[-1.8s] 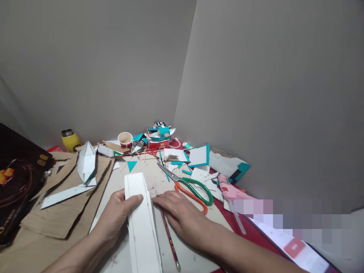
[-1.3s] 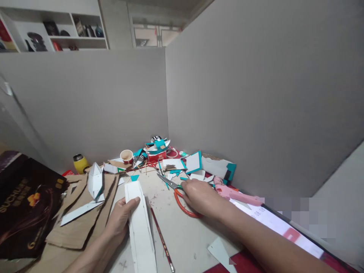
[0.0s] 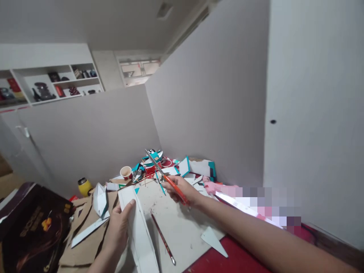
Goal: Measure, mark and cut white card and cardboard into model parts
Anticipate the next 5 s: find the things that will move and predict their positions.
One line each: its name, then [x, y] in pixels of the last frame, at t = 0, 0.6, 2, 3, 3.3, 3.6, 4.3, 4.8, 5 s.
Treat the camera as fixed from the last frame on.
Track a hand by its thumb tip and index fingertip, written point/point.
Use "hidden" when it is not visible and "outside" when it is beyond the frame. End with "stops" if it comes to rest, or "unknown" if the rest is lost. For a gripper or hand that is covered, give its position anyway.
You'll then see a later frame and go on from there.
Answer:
white card strip with pencil lines: [139, 229] [162, 224] [166, 220] [145, 192] [146, 189] [135, 185] [112, 180] [114, 177] [116, 177]
scissors with orange and green handles: [168, 179] [171, 181] [172, 179] [170, 187] [172, 184] [172, 181] [165, 198] [163, 206] [163, 206]
left hand: [136, 200]/[134, 198] [162, 190]/[159, 189] [166, 197]/[166, 193] [147, 184]/[148, 183] [159, 191]/[157, 187] [148, 183]/[145, 181] [126, 177]/[124, 171] [129, 180]/[127, 173] [131, 181]/[130, 177]
right hand: [160, 184]/[168, 186] [160, 195]/[166, 188] [163, 192]/[168, 190] [160, 202]/[165, 195] [160, 198]/[166, 191] [162, 188]/[167, 187] [158, 206]/[162, 207] [158, 215]/[164, 216] [159, 216]/[164, 217]

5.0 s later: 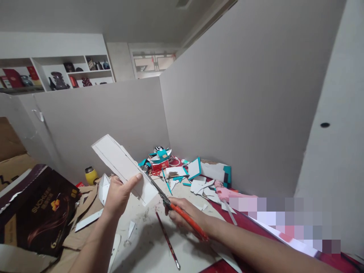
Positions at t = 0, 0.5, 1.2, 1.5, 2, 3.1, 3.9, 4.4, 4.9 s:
white card strip with pencil lines: [125, 169] [128, 169] [127, 169] [127, 169] [127, 170] [137, 174] [133, 178] [139, 180] [139, 180]
left hand: [140, 175]/[139, 171] [141, 174]/[140, 169] [140, 172]/[140, 169] [139, 171]/[139, 169] [140, 172]/[141, 168] [149, 176]/[151, 173] [139, 172]/[138, 167] [145, 175]/[145, 171] [146, 175]/[146, 171]
right hand: [166, 215]/[171, 217] [166, 214]/[174, 217] [166, 215]/[177, 217] [166, 215]/[179, 218] [165, 215]/[177, 217] [167, 211]/[176, 217] [166, 213]/[177, 221] [166, 214]/[174, 218] [165, 211]/[176, 220]

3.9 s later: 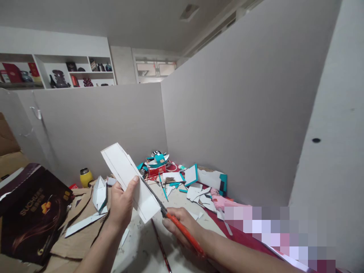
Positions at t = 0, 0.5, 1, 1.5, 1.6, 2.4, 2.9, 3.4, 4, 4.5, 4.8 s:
white card strip with pencil lines: [131, 182] [136, 185] [137, 185] [135, 188] [135, 189] [139, 190] [139, 190] [144, 197] stops
scissors with orange and green handles: [168, 215] [170, 215] [170, 215] [169, 217] [169, 217] [173, 218] [172, 218] [177, 221] [176, 220] [173, 216] [173, 216]
left hand: [137, 177]/[136, 171] [143, 180]/[143, 175] [144, 180]/[144, 176] [136, 175]/[137, 172] [137, 176]/[137, 173] [143, 179]/[143, 178] [143, 179]/[143, 178] [143, 180]/[142, 177] [144, 181]/[144, 178] [140, 178]/[140, 175] [142, 179]/[141, 177]
right hand: [162, 221]/[173, 229] [162, 221]/[170, 226] [161, 218]/[172, 228] [162, 224]/[171, 230] [162, 225]/[169, 229] [161, 224]/[167, 228] [161, 221]/[168, 230] [164, 228]/[168, 229] [161, 227]/[169, 230] [163, 224]/[171, 229] [162, 223]/[170, 229]

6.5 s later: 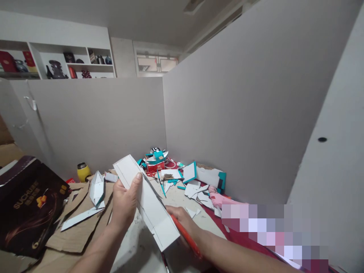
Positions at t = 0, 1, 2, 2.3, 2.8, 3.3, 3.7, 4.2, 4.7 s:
white card strip with pencil lines: [146, 202] [151, 205] [155, 212] [154, 212] [156, 216] [153, 217] [157, 219] [159, 221] [161, 223]
left hand: [141, 173]/[140, 171] [145, 176]/[145, 173] [142, 174]/[141, 172] [141, 174]/[141, 171] [145, 176]/[146, 173] [143, 175]/[143, 172] [140, 172]/[140, 172] [143, 175]/[143, 174] [147, 178]/[146, 176]

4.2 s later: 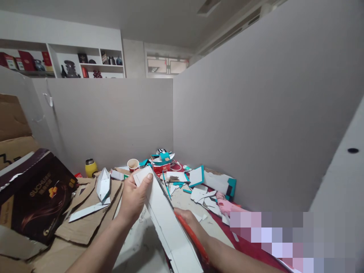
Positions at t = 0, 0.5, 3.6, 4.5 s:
white card strip with pencil lines: [167, 221] [169, 223] [178, 207] [153, 180]
scissors with orange and green handles: [179, 217] hidden [214, 189] [196, 197]

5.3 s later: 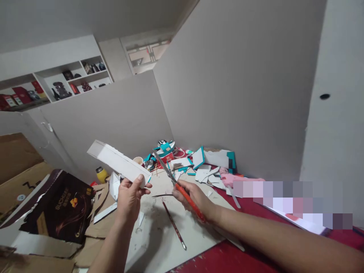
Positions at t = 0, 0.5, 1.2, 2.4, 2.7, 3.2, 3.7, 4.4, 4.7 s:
white card strip with pencil lines: [120, 163] [111, 160] [122, 162] stops
scissors with orange and green handles: [178, 187] [173, 203] stops
left hand: [144, 175]/[141, 173] [137, 176]/[136, 174] [144, 178]/[143, 178] [144, 178]/[145, 178] [144, 178]/[145, 177] [145, 179]/[145, 179] stops
right hand: [169, 194]/[180, 196] [167, 213]/[171, 209] [168, 213]/[172, 215] [169, 212]/[169, 216] [171, 213]/[170, 217] [169, 212]/[168, 216] [169, 210]/[170, 216] [167, 210]/[174, 218] [166, 209]/[176, 218]

